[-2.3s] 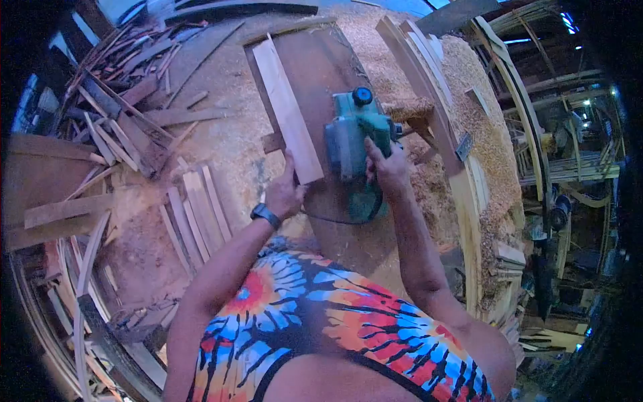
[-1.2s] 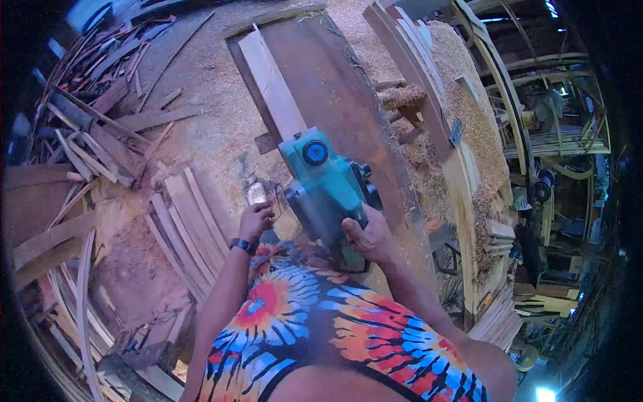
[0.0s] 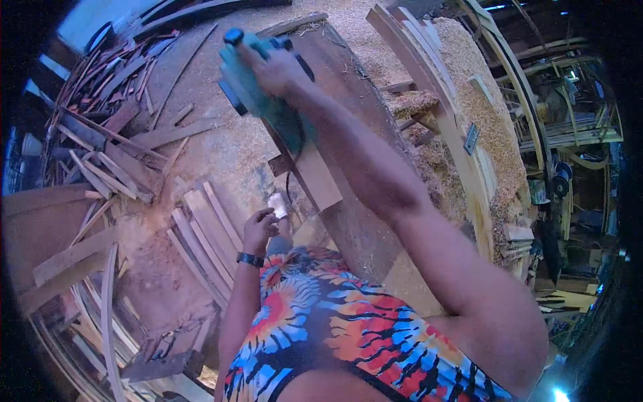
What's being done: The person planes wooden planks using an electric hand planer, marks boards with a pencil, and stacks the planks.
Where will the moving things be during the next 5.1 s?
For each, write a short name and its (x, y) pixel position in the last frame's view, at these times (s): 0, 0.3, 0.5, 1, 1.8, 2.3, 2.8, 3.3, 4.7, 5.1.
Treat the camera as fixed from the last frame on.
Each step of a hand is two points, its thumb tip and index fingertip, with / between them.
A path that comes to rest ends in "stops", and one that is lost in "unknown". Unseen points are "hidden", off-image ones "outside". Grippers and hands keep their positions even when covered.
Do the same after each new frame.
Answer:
green electric hand planer: (263, 88) (338, 211) (355, 243) (338, 217) (309, 166) (261, 79) (267, 76) (405, 197) (412, 216) (411, 213)
short pale wooden plank: (309, 166) (309, 166) (309, 166) (309, 166) (309, 166) (309, 166) (309, 166) (291, 126) (295, 80) (294, 76)
left hand: (271, 214)/(273, 209) (281, 219)/(282, 214) (288, 219)/(289, 215) (285, 224)/(287, 219) (284, 219)/(286, 215) (271, 212)/(274, 209) (266, 179)/(264, 175) (330, 207)/(293, 178) (324, 124)/(314, 104) (324, 119)/(310, 97)
right hand: (241, 50)/(253, 60) (351, 235)/(352, 225) (371, 278)/(374, 263) (351, 240)/(354, 230) (309, 167)/(320, 169) (245, 48)/(258, 65) (258, 58)/(264, 55) (419, 206)/(420, 212) (420, 217)/(417, 214) (418, 217)/(415, 214)

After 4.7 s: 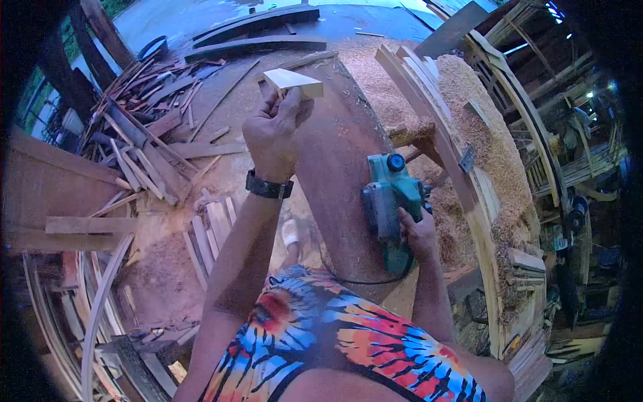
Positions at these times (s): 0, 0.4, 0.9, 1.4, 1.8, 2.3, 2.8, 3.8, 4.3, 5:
green electric hand planer: (394, 209) (394, 208) (394, 208) (395, 207) (394, 207) (395, 206) (395, 205) (329, 214) (315, 187) (282, 115)
short pale wooden plank: (292, 83) (292, 81) (290, 81) (287, 82) (277, 84) (277, 83) (294, 140) (293, 122) stops
left hand: (293, 91)/(293, 87) (293, 88)/(291, 82) (287, 89)/(287, 83) (281, 90)/(283, 87) (273, 93)/(276, 90) (274, 95)/(274, 89) (313, 209)/(301, 181) (289, 224)/(290, 221) (294, 218)/(296, 216) (288, 205)/(291, 204)
right hand: (400, 209)/(400, 210) (399, 210)/(399, 211) (400, 208)/(402, 212) (399, 209)/(402, 212) (399, 211)/(399, 206) (399, 210)/(399, 207) (411, 204)/(403, 212) (328, 230)/(340, 220) (313, 202)/(325, 197) (270, 106)/(279, 107)

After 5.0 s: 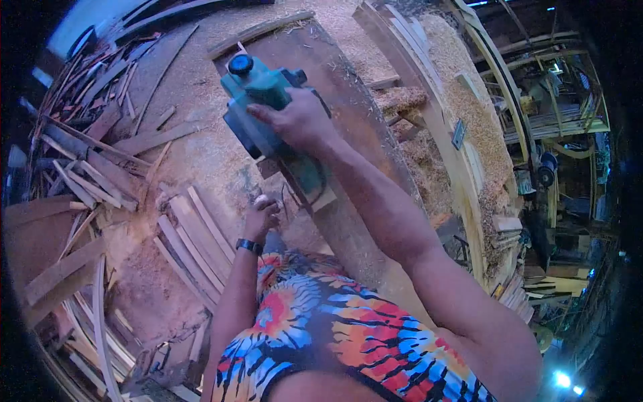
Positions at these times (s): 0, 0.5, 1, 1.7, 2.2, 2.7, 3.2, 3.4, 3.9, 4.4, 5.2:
green electric hand planer: (269, 119) (242, 62) (381, 185) (405, 203) (407, 203) (410, 204) (407, 200) (410, 201) (406, 202) (405, 199) (395, 215)
short pale wooden plank: (320, 196) (320, 196) (276, 123) (287, 119) (271, 105) (279, 98) (283, 94) (283, 94) (287, 91) (293, 133) (286, 138)
left hand: (274, 205)/(275, 201) (270, 205)/(270, 198) (331, 195)/(287, 170) (338, 174)/(295, 161) (327, 139)/(204, 121) (334, 134)/(202, 112) (332, 128)/(211, 111) (332, 129)/(206, 113) (355, 123)/(222, 97) (338, 187)/(297, 147) (312, 198)/(286, 173)
right hand: (252, 110)/(260, 104) (212, 40)/(233, 42) (391, 180)/(393, 176) (410, 204)/(410, 193) (411, 205)/(410, 193) (416, 203)/(413, 195) (411, 205)/(410, 194) (413, 205)/(411, 194) (412, 204)/(413, 200) (416, 200)/(419, 201) (405, 227)/(406, 216)

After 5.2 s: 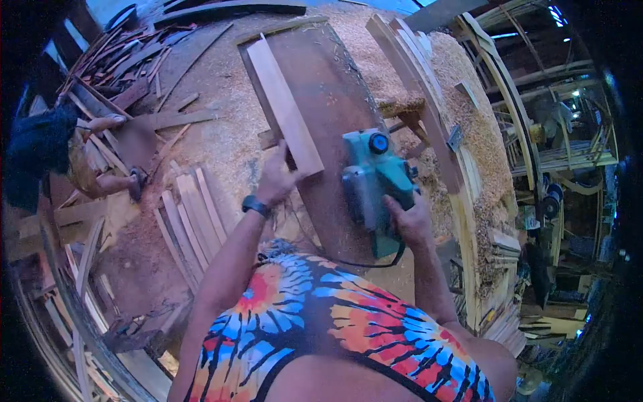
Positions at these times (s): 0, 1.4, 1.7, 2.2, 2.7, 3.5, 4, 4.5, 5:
green electric hand planer: (377, 188) (298, 137) (279, 101) (250, 41) (318, 136) (366, 206) (334, 203) (316, 177) (284, 108)
short pale wooden plank: (284, 106) (268, 60) (268, 60) (268, 60) (268, 60) (272, 100) (276, 89) (273, 77) (273, 77)
left hand: (301, 167)/(282, 142) (269, 159)/(268, 158) (271, 154)/(271, 154) (255, 145)/(256, 144) (264, 106)/(254, 106) (288, 108)/(272, 100) (287, 79)/(268, 77) (239, 69)/(241, 79) (222, 92)/(231, 108)
right hand: (385, 200)/(389, 193) (300, 139)/(308, 126) (278, 93)/(286, 85) (240, 20)/(255, 18) (322, 140)/(331, 120) (377, 226)/(387, 207) (345, 227)/(353, 210) (320, 188)/(329, 174) (278, 94)/(285, 85)

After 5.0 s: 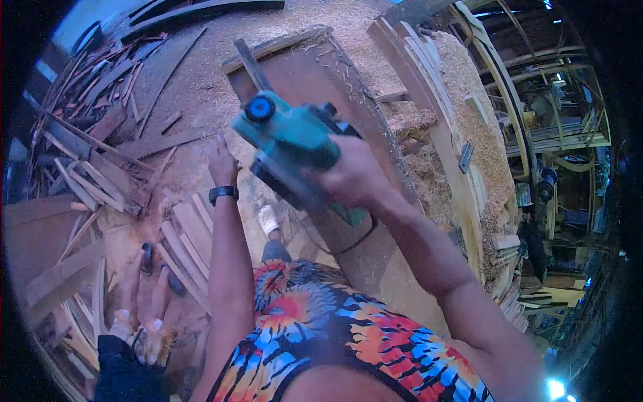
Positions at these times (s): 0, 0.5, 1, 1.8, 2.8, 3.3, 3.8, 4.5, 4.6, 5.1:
green electric hand planer: (296, 153) (247, 52) (335, 223) (242, 76) (387, 184) stops
short pale wooden plank: (254, 70) (254, 70) (254, 70) (254, 70) (296, 146) (380, 269) (486, 323) (477, 306) (475, 305) (450, 296)
left hand: (218, 136)/(230, 150) (196, 154)/(202, 156) (211, 182)/(221, 191) (219, 182)/(227, 185) (298, 139)/(270, 120) (355, 243)/(346, 212) (453, 301)/(457, 277) (455, 286)/(451, 273) (448, 286)/(445, 277) (415, 284)/(425, 270)
right hand: (307, 171)/(310, 152) (216, 24)/(233, 23) (348, 262)/(354, 239) (223, 57)/(240, 45) (403, 197)/(409, 185) (401, 315)/(421, 273) (430, 338)/(445, 311) (441, 333)/(449, 328) (433, 337)/(439, 333) (439, 329)/(442, 325)

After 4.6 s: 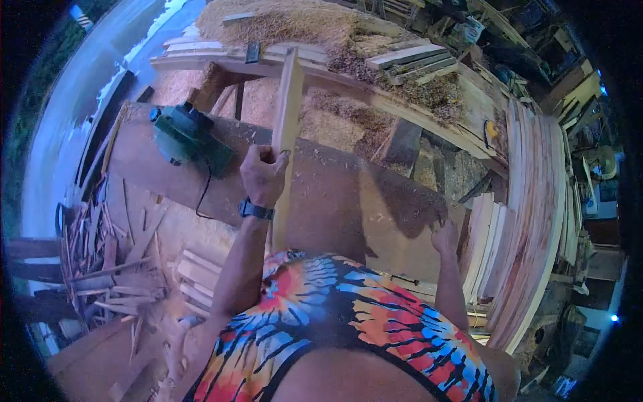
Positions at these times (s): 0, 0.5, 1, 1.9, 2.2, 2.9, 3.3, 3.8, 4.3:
short pale wooden plank: (285, 141) (281, 162) (284, 181) (293, 189) (292, 195) (288, 200) (285, 204) (286, 205) (342, 243)
dark pencil: (440, 218) (404, 215) (290, 196) (279, 214) (270, 243) (277, 202) (279, 205) (249, 317) (357, 298)
left hand: (286, 155)/(271, 151) (292, 185)/(279, 163) (291, 225)/(277, 205) (299, 248)/(290, 250) (299, 249)/(291, 250) (301, 246)/(289, 246) (300, 248)/(289, 250) (301, 248)/(297, 251) (335, 298)/(330, 289)
right hand: (438, 228)/(444, 219) (425, 214)/(428, 207) (373, 171)/(359, 160) (291, 201)/(296, 204) (308, 210)/(314, 209) (303, 152)/(300, 157) (304, 163)/(296, 168) (305, 229)/(309, 231) (326, 242)/(342, 224)

